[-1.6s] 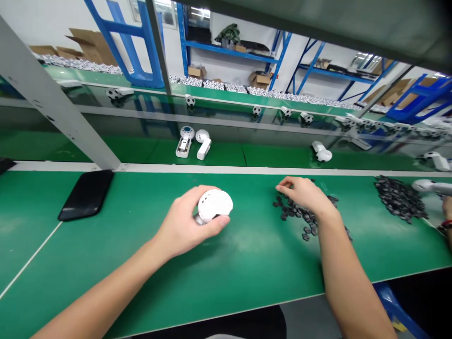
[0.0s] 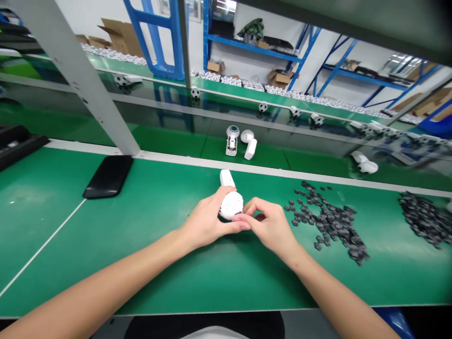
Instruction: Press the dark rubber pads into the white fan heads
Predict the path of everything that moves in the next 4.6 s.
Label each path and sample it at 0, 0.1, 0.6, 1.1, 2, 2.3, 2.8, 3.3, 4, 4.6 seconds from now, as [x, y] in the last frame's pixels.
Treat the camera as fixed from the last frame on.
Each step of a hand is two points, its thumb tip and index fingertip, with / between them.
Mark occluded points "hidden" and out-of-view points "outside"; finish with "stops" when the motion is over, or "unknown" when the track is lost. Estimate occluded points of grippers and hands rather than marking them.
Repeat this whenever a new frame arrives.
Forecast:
white handheld fan: [230, 198] [231, 198] [229, 191] [215, 187] [231, 185] [234, 186] [238, 186] [230, 185] [238, 189] [245, 197]
dark rubber pad: hidden hidden hidden hidden hidden hidden hidden [293, 204] [255, 211] hidden
left hand: [249, 225]/[237, 195] [248, 224]/[236, 196] [239, 205]/[231, 188] [226, 189]/[220, 181] [240, 227]/[244, 201] [251, 232]/[246, 204] [249, 227]/[247, 210] [236, 209]/[239, 204] [243, 223]/[240, 197] [236, 224]/[238, 206]
right hand: [235, 215]/[249, 223] [235, 216]/[250, 223] [251, 207]/[245, 209] [285, 209]/[293, 213] [236, 218]/[243, 222] [233, 219]/[243, 226] [236, 220]/[243, 226] [293, 199]/[301, 206] [258, 211]/[262, 214] [234, 218]/[237, 219]

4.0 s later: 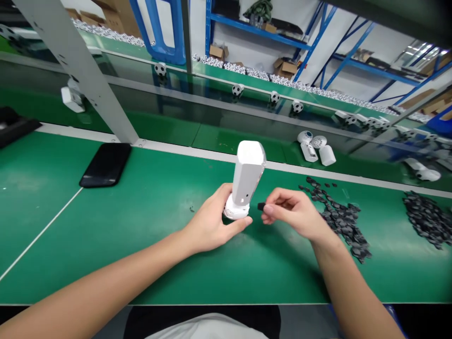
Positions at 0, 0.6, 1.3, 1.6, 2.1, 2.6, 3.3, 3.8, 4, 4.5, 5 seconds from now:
white handheld fan: [244, 183] [251, 192] [238, 169] [252, 111] [283, 144] stops
white handheld fan: [73, 96] [73, 96] [73, 96] [73, 96] [73, 96] [170, 77] [294, 209] [252, 222] [237, 223] [225, 205] [216, 221]
left hand: [248, 218]/[245, 191] [240, 219]/[242, 201] [233, 184]/[227, 179] [216, 138]/[211, 138] [194, 120]/[188, 113] [174, 109]/[166, 103] [239, 226]/[253, 197] [252, 220]/[255, 225] [241, 207]/[246, 226] [234, 193]/[236, 201] [235, 190]/[228, 187]
right hand: [265, 206]/[268, 210] [238, 212]/[241, 214] [256, 199]/[241, 199] [317, 168]/[306, 172] [274, 192]/[272, 198] [271, 194]/[267, 201] [300, 189]/[279, 184] [293, 182]/[286, 186] [298, 191]/[298, 194] [293, 204]/[296, 203] [253, 206]/[248, 204]

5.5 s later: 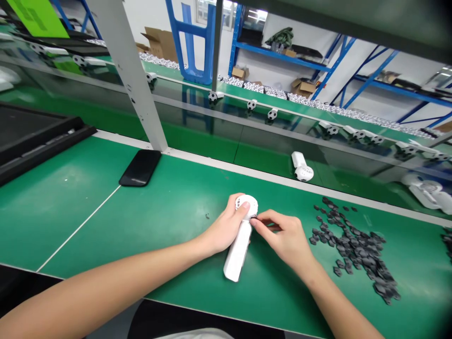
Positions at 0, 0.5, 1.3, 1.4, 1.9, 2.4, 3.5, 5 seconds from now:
white handheld fan: [240, 237] [241, 238] [242, 232] [241, 233] [235, 234] [252, 209] [273, 220] [254, 200]
left hand: [248, 202]/[248, 201] [258, 210]/[249, 201] [265, 217]/[254, 205] [264, 217]/[255, 206] [247, 194]/[251, 209] [258, 216]/[254, 192] [280, 246]/[274, 205] [254, 218]/[249, 189]
right hand: [254, 222]/[254, 225] [255, 222]/[255, 231] [274, 212]/[268, 219] [300, 201]/[292, 205] [313, 206]/[317, 209] [275, 216]/[271, 215] [265, 232]/[268, 200] [303, 202]/[301, 206]

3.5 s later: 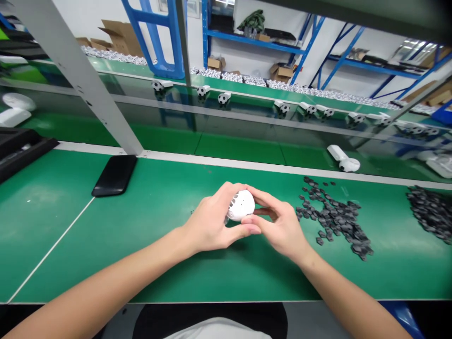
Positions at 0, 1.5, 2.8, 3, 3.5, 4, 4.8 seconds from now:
white handheld fan: [241, 205] [224, 191] [231, 194] [231, 194] [208, 172] [219, 181] [232, 184]
dark rubber pad: hidden hidden hidden hidden hidden [305, 184] [239, 213]
left hand: [258, 229]/[250, 192] [236, 207]/[228, 180] [244, 219]/[240, 190] [240, 212]/[237, 190] [206, 166]/[210, 166] [233, 200]/[226, 180] [239, 223]/[244, 200]
right hand: [245, 219]/[244, 187] [284, 184]/[283, 188] [236, 213]/[235, 189] [263, 191]/[250, 186] [306, 188]/[307, 189] [302, 183]/[299, 187] [236, 216]/[243, 219]

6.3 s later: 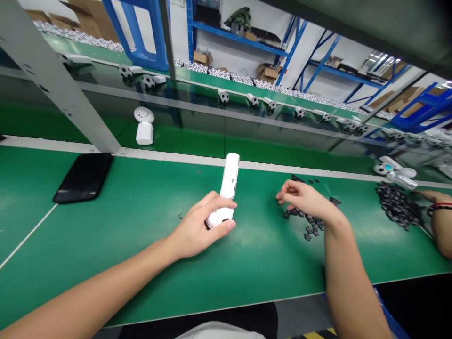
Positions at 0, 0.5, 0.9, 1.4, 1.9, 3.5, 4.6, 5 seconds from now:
white handheld fan: [225, 192] [225, 190] [225, 190] [221, 182] [226, 184] [228, 125] [246, 138] [246, 138]
white handheld fan: [145, 125] [145, 125] [145, 125] [145, 125] [145, 125] [145, 125] [285, 140] [338, 152]
dark rubber pad: [278, 199] [244, 200] [244, 203] [244, 203] [229, 204] hidden hidden hidden
left hand: [232, 222]/[235, 209] [231, 221]/[234, 187] [231, 222]/[234, 187] [228, 215]/[220, 183] [229, 214]/[225, 191] [194, 129]/[182, 118] [254, 141]/[246, 137] [248, 141]/[233, 127]
right hand: [279, 198]/[282, 199] [249, 200]/[242, 200] [262, 193]/[254, 188] [247, 205]/[242, 204] [235, 205]/[235, 207] [297, 177]/[293, 172] [266, 181]/[260, 178] [260, 185]/[254, 179]

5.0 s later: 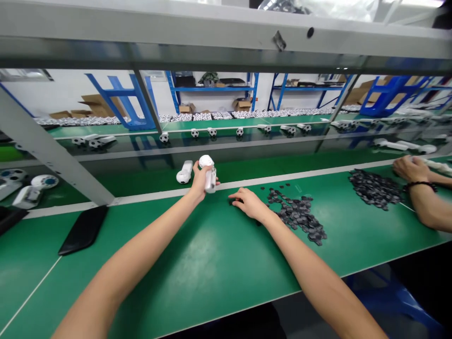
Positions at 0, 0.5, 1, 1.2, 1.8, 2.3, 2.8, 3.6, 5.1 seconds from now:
white handheld fan: [208, 174] [171, 232] [171, 232] [173, 231] [176, 231] [174, 232] [170, 234] [181, 244] [185, 255]
dark rubber pad: hidden [220, 204] [212, 203] [208, 203] [208, 203] [214, 204] [213, 205] [168, 223] [177, 239]
left hand: [212, 169]/[201, 161] [203, 227]/[196, 204] [201, 228]/[198, 207] [201, 227]/[198, 207] [202, 227]/[200, 208] [202, 227]/[200, 208] [196, 215]/[197, 210] [208, 228]/[202, 211] [211, 254]/[210, 217]
right hand: [233, 202]/[228, 198] [233, 200]/[231, 203] [230, 204]/[230, 207] [232, 213]/[232, 211] [227, 207]/[230, 212] [229, 200]/[228, 204] [229, 203]/[230, 205] [200, 226]/[207, 228] [225, 214]/[224, 213]

